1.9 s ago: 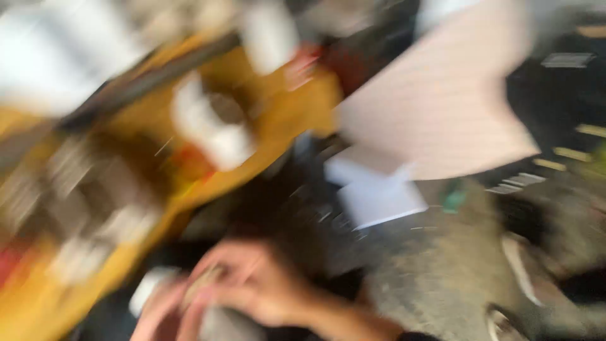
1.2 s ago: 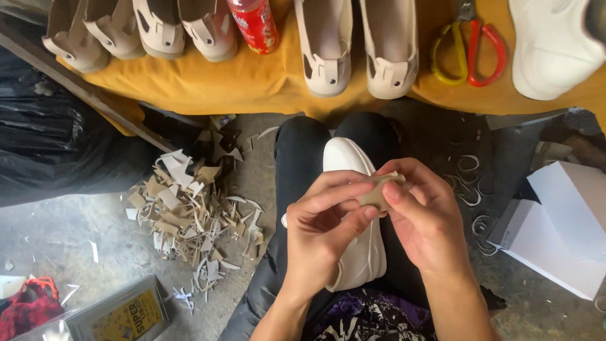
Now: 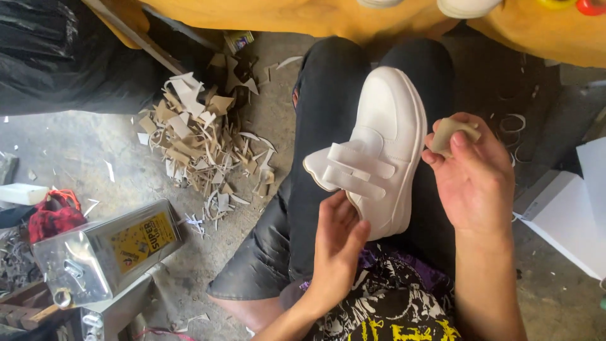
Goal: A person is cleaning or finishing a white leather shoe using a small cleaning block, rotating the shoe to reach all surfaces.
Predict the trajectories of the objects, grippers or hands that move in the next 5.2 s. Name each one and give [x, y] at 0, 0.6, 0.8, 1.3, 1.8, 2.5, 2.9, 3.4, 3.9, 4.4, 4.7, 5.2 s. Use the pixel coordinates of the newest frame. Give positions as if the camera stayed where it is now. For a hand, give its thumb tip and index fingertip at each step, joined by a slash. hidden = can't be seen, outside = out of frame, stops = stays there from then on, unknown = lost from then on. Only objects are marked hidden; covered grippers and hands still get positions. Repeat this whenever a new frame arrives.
white leather velcro shoe: [379, 156] [378, 150] [376, 148] [375, 142] [375, 138] [372, 137] [377, 140] [373, 134] [380, 135] [375, 132] [376, 145] [386, 149]
small tan cleaning block: [453, 134] [428, 148] [432, 149] [373, 167] [359, 173] [405, 164] [411, 174] [418, 184] [393, 154] [470, 168] [449, 161] [439, 162]
left hand: [363, 221]/[352, 195] [391, 184]/[389, 173] [383, 170]/[379, 189] [347, 140]/[374, 144] [330, 131]/[375, 140] [296, 133]/[356, 125] [303, 132]/[370, 137] [311, 136]/[353, 132] [362, 144]/[373, 146] [341, 139]/[351, 131] [368, 170]/[365, 159] [381, 169]/[378, 161]
right hand: [455, 137]/[451, 122] [429, 148]/[427, 133] [434, 150]/[432, 133] [365, 170]/[365, 154] [358, 168]/[349, 165] [395, 165]/[396, 153] [377, 177]/[367, 174] [413, 182]/[408, 178] [389, 155]/[388, 146] [458, 169]/[463, 159] [444, 162]/[447, 151] [434, 163]/[431, 154]

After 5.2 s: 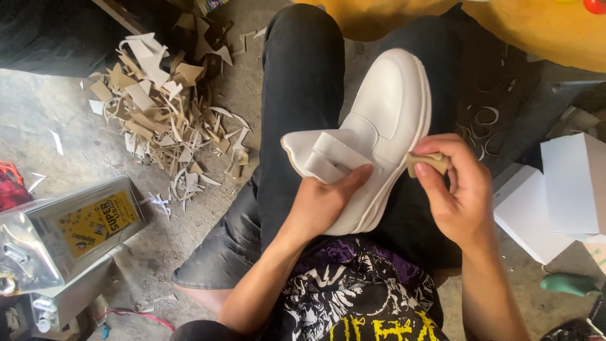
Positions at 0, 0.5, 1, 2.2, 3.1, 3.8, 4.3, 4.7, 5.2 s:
white leather velcro shoe: [371, 144] [361, 144] [345, 152] [344, 145] [349, 150] [351, 153] [345, 151] [342, 155] [338, 155]
small tan cleaning block: [427, 164] [405, 163] [388, 183] [364, 169] [371, 181] [406, 185] [366, 185] [382, 193] [385, 177]
left hand: [366, 169]/[362, 157] [356, 156]/[354, 154] [337, 168]/[333, 175] [351, 164]/[347, 141] [352, 171]/[346, 152] [347, 172]/[342, 147] [349, 171]/[346, 140] [335, 173]/[338, 151] [323, 162]/[336, 160]
right hand: [422, 164]/[419, 155] [397, 166]/[399, 154] [375, 184]/[379, 173] [348, 157]/[352, 159] [360, 168]/[360, 170] [392, 179]/[401, 173] [353, 172]/[356, 173] [368, 190]/[370, 183] [374, 178]/[379, 167]

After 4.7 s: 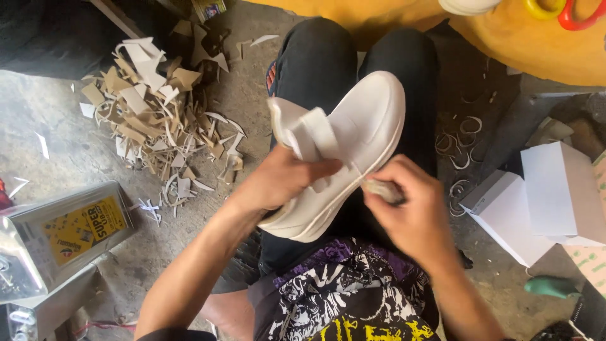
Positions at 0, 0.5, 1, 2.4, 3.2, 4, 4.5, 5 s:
white leather velcro shoe: [343, 153] [340, 153] [347, 165] [370, 197] [393, 206] [377, 180] [384, 181] [389, 175]
small tan cleaning block: [382, 189] [386, 173] [472, 182] [441, 167] [547, 144] [519, 151] [502, 156] hidden
left hand: [336, 170]/[339, 149] [327, 158]/[338, 158] [400, 261]/[368, 181] [403, 261]/[403, 264] [424, 261]/[420, 271] [395, 220]/[393, 239] [398, 222]/[407, 223] [373, 220]/[388, 214]
right hand: [368, 187]/[371, 180] [375, 174]/[380, 163] [458, 183]/[471, 174] [425, 177]/[425, 165] [537, 133]/[550, 124] [397, 186]/[391, 173] [475, 151]/[480, 143] [411, 183]/[400, 170]

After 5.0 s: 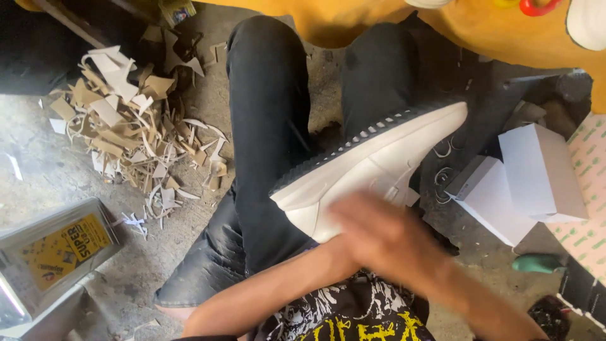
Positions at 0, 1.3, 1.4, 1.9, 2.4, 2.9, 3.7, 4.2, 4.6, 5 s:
white leather velcro shoe: [365, 172] [360, 138] [356, 132] [361, 163] [365, 162] [360, 169] [329, 144] [326, 144] [327, 144] [315, 190]
small tan cleaning block: hidden [474, 148] [511, 151] [459, 152] [438, 99] [516, 89] [405, 126] [364, 135] [417, 110] [450, 146]
left hand: [353, 218]/[367, 211] [291, 126]/[321, 125] [253, 123]/[312, 119] [266, 131]/[346, 140] [282, 144]/[357, 157] [258, 146]/[337, 155] [246, 139]/[305, 139] [247, 134]/[311, 137] [250, 131]/[310, 133] [251, 209]/[324, 198]
right hand: [382, 180]/[372, 167] [472, 148]/[474, 136] [504, 154]/[507, 144] [454, 153]/[464, 138] [426, 101]/[429, 97] [499, 82]/[503, 77] [399, 120]/[403, 114] [352, 126]/[352, 119] [417, 106]/[422, 96] [448, 145]/[447, 133]

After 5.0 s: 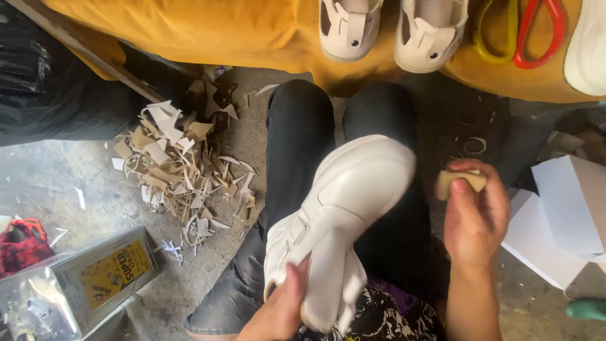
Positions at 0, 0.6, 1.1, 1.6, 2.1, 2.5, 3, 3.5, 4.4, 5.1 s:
white leather velcro shoe: [333, 223] [335, 184] [328, 174] [338, 188] [337, 194] [337, 186] [341, 198] [350, 226] [335, 227] [321, 230]
small tan cleaning block: [459, 183] [405, 141] [363, 117] [425, 101] [405, 114] [389, 128] [419, 121] [437, 152] [474, 168] [444, 174]
left hand: [277, 238]/[342, 229] [336, 186]/[352, 197] [347, 174]/[347, 193] [351, 190]/[371, 223] [343, 195]/[359, 200] [350, 188]/[362, 193] [356, 205]/[348, 208] [380, 251]/[364, 235] [261, 229]/[320, 221] [246, 215]/[309, 218]
right hand: [456, 182]/[456, 171] [400, 138]/[399, 130] [363, 112]/[358, 107] [411, 101]/[411, 93] [397, 112]/[396, 108] [379, 128]/[378, 123] [411, 118]/[415, 115] [425, 152]/[424, 151] [469, 161]/[469, 159] [439, 167]/[439, 164]

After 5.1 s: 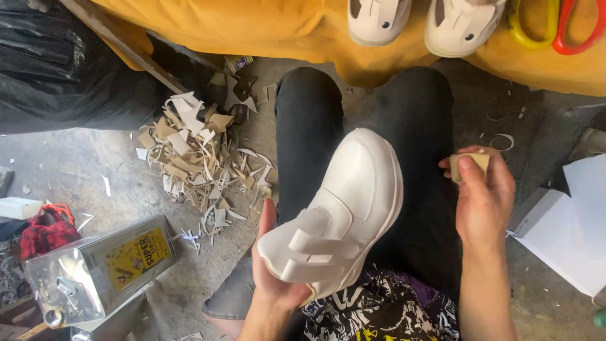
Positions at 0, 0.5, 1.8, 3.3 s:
white leather velcro shoe: [339, 218] [346, 201] [397, 150] [365, 168]
small tan cleaning block: [469, 166] [448, 176] [458, 167] [465, 110]
left hand: [265, 201]/[327, 205] [278, 184]/[335, 190] [327, 124]/[384, 145] [311, 164]/[369, 176]
right hand: [463, 158]/[463, 155] [442, 179]/[447, 164] [447, 166]/[454, 154] [459, 110]/[461, 103]

